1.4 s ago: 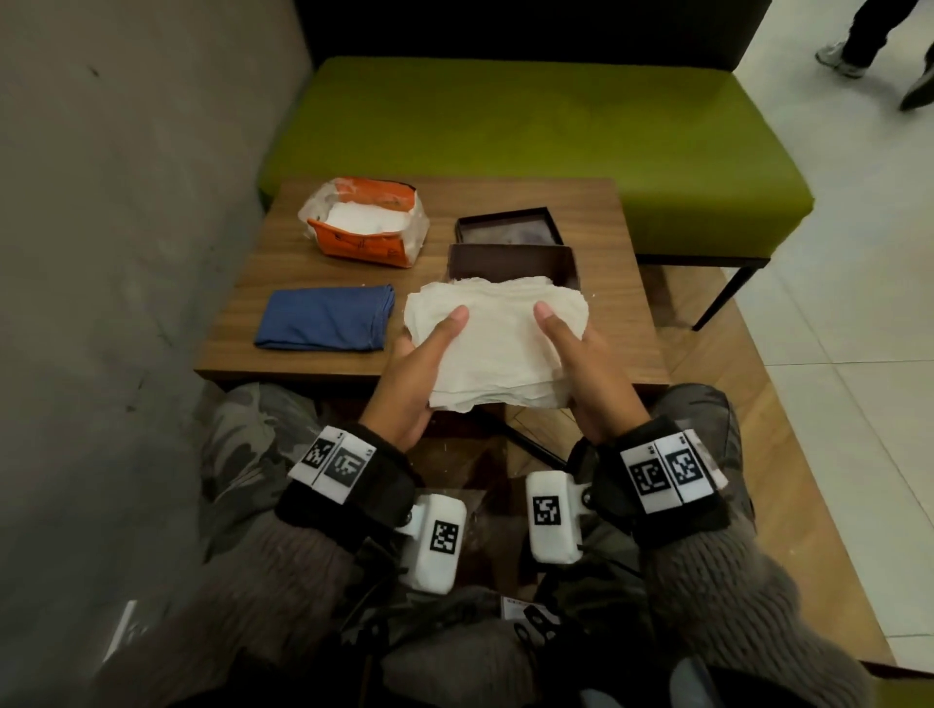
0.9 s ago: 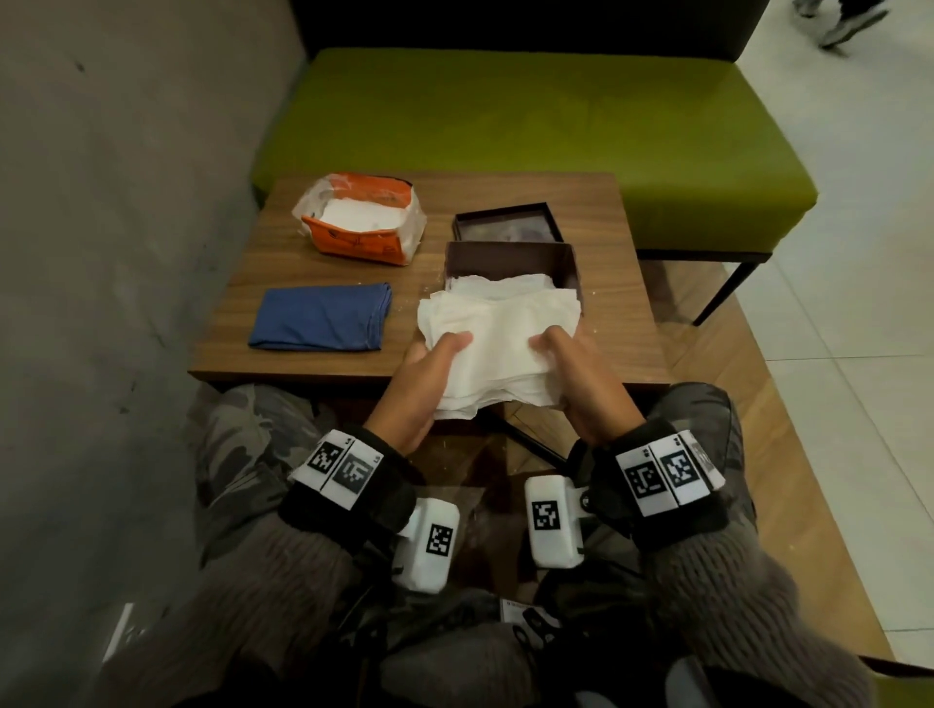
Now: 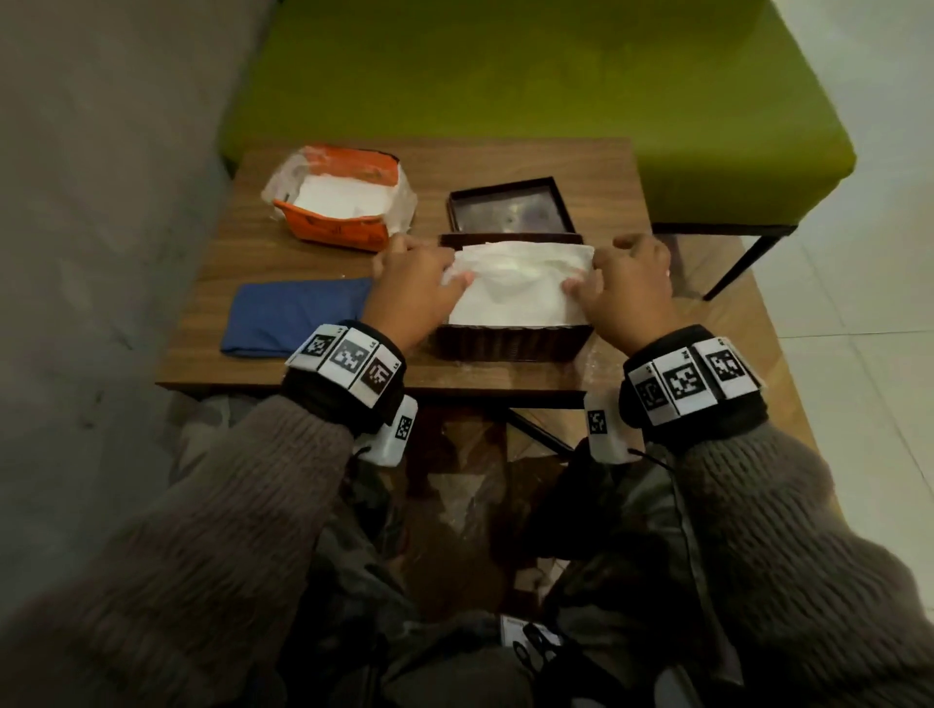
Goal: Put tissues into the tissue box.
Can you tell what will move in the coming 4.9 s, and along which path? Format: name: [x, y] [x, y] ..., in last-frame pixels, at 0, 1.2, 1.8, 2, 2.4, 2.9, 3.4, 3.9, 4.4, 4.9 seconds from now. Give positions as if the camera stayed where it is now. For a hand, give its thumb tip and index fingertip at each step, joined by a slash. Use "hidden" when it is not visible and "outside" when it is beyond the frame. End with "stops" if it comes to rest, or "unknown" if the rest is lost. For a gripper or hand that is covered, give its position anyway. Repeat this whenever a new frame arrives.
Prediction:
stack of white tissues: [343, 197] [343, 197] [360, 202] [365, 203] [363, 198] [367, 189] [343, 143] [379, 172] [496, 327] [482, 384]
left hand: [471, 265]/[454, 264] [421, 236]/[424, 227] [334, 238]/[352, 204] [343, 233]/[357, 209] [340, 218]/[335, 218] [339, 184]/[336, 188] [300, 119]/[303, 114] [356, 165]/[358, 140] [420, 265]/[484, 259] [507, 341]/[496, 333]
right hand: [572, 274]/[594, 261] [458, 319]/[480, 284] [459, 337]/[471, 328] [454, 331]/[472, 333] [455, 328]/[472, 341] [456, 325]/[472, 336] [457, 326]/[470, 332] [470, 260]/[484, 239] [510, 280]/[495, 287] [516, 325]/[483, 316]

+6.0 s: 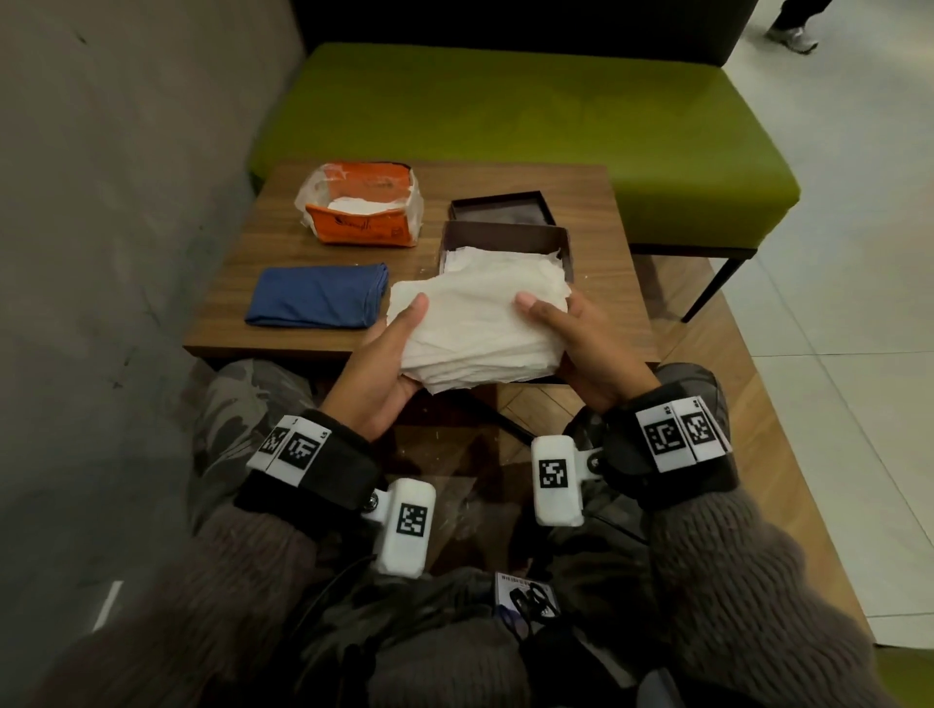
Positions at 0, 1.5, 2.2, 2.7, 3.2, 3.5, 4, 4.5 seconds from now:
stack of white tissues: [479, 324] [507, 263] stops
stack of white tissues: [363, 206] [363, 206] [363, 206] [363, 206] [374, 221] [383, 218] [379, 181] [358, 144]
left hand: [426, 298]/[440, 295] [469, 250]/[462, 217] [494, 277]/[471, 286] [422, 190]/[420, 211] [356, 250]/[367, 212] [361, 225]/[369, 218] [362, 168]/[393, 163] [349, 158]/[350, 141]
right hand: [518, 299]/[514, 278] [569, 262]/[581, 229] [486, 295]/[494, 275] [485, 305]/[493, 276] [506, 294]/[564, 249] [502, 300]/[564, 251] [505, 295]/[563, 249] [510, 280]/[563, 241]

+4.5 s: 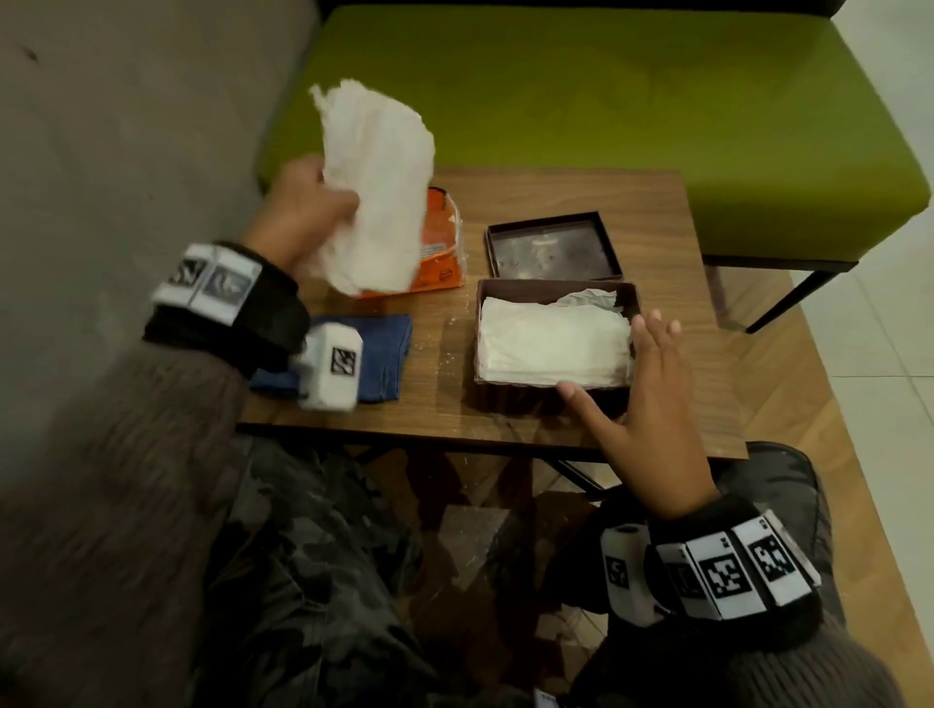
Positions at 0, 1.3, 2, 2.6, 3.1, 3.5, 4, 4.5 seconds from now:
stack of white tissues: [372, 187] [538, 596] [525, 539] [549, 514] [580, 328] [574, 344] [554, 341] [554, 347]
left hand: [361, 207]/[363, 177] [560, 500]/[542, 460] [479, 455]/[482, 418] [480, 466]/[494, 430] [503, 294]/[492, 280] [490, 308]/[486, 302] [502, 326]/[491, 295] [511, 350]/[506, 345]
right hand: [566, 383]/[636, 315] [564, 444]/[554, 398] [571, 466]/[563, 424] [591, 467]/[585, 441] [640, 316]/[646, 288] [619, 334]/[626, 307] [609, 339]/[638, 295] [528, 399]/[566, 337]

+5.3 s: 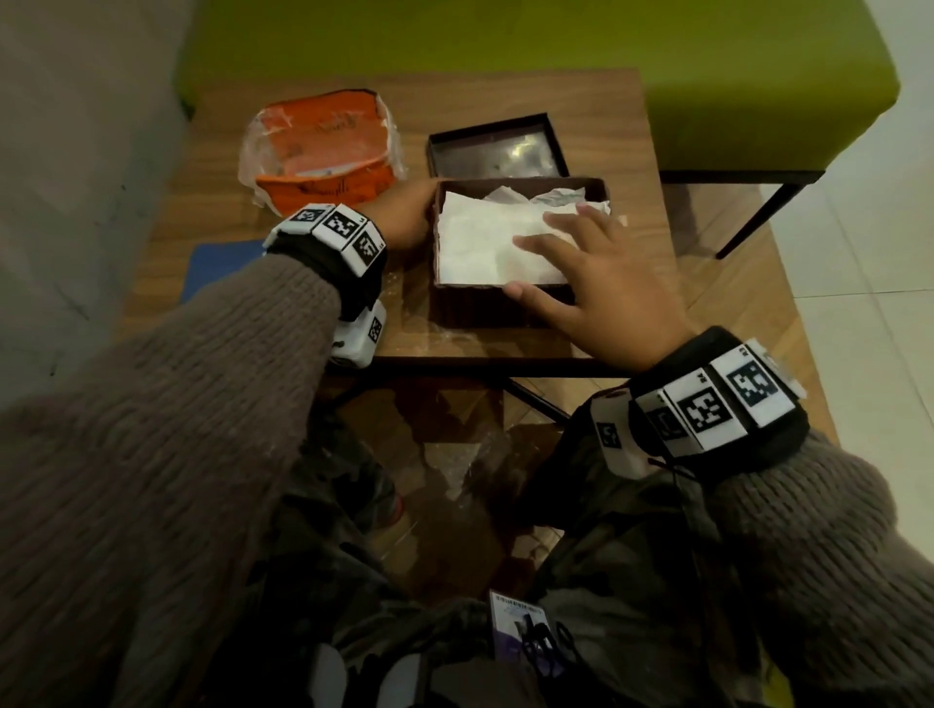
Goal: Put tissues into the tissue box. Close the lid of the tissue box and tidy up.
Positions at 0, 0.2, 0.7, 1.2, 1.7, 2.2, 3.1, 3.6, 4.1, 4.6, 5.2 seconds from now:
brown woven tissue box: [521, 251] [521, 251] [521, 251] [521, 251] [521, 251] [521, 251] [521, 251] [521, 261] [520, 259] [534, 161] [497, 225]
dark brown plastic box lid: [496, 150] [479, 159] [436, 45] [508, 196] [516, 207] [522, 221] [524, 221] [522, 229] [518, 227] [520, 215] hidden
left hand: [448, 219]/[464, 199] [435, 213]/[441, 214] [370, 18]/[365, 9] [421, 122]/[442, 141] [440, 158]/[453, 183] [453, 170]/[455, 177] [447, 172]/[455, 171] [456, 180]/[453, 182] [464, 165]/[440, 213] [448, 146]/[443, 108] [429, 263]/[425, 180]
right hand: [509, 287]/[518, 241] [518, 292]/[535, 251] [553, 209]/[601, 151] [594, 176]/[615, 176] [575, 192]/[611, 183] [606, 186]/[616, 193] [592, 179]/[612, 173] [592, 173]/[597, 194] [585, 169]/[589, 212] [661, 109]/[576, 127] [522, 267]/[586, 172]

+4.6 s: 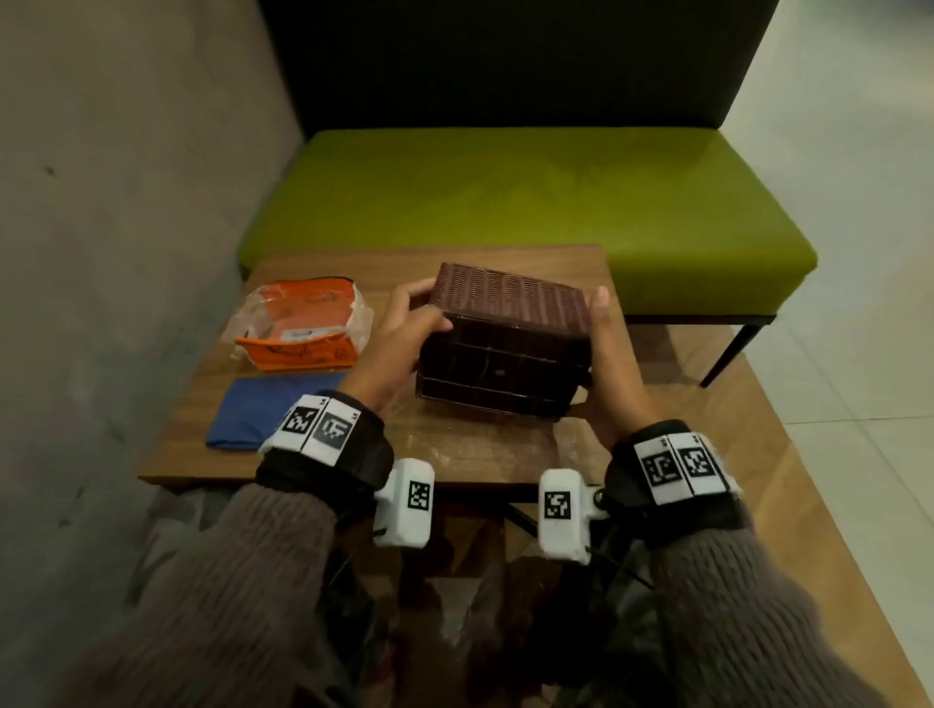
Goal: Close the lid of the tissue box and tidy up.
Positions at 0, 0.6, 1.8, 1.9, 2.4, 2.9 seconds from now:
brown woven tissue box: [505, 339] [481, 378] [469, 392] [469, 393] [467, 391] [464, 375]
single white tissue: hidden [488, 333] [494, 367] [488, 365] [483, 361] [476, 343]
left hand: [449, 314]/[446, 286] [432, 400]/[430, 338] [483, 364]/[479, 364] [478, 357]/[477, 354] [455, 355]/[453, 333] [424, 397]/[433, 386]
right hand: [604, 293]/[544, 301] [508, 404]/[556, 331] [459, 389]/[522, 322] [460, 388]/[523, 322] [462, 388]/[528, 324] [512, 402]/[519, 393]

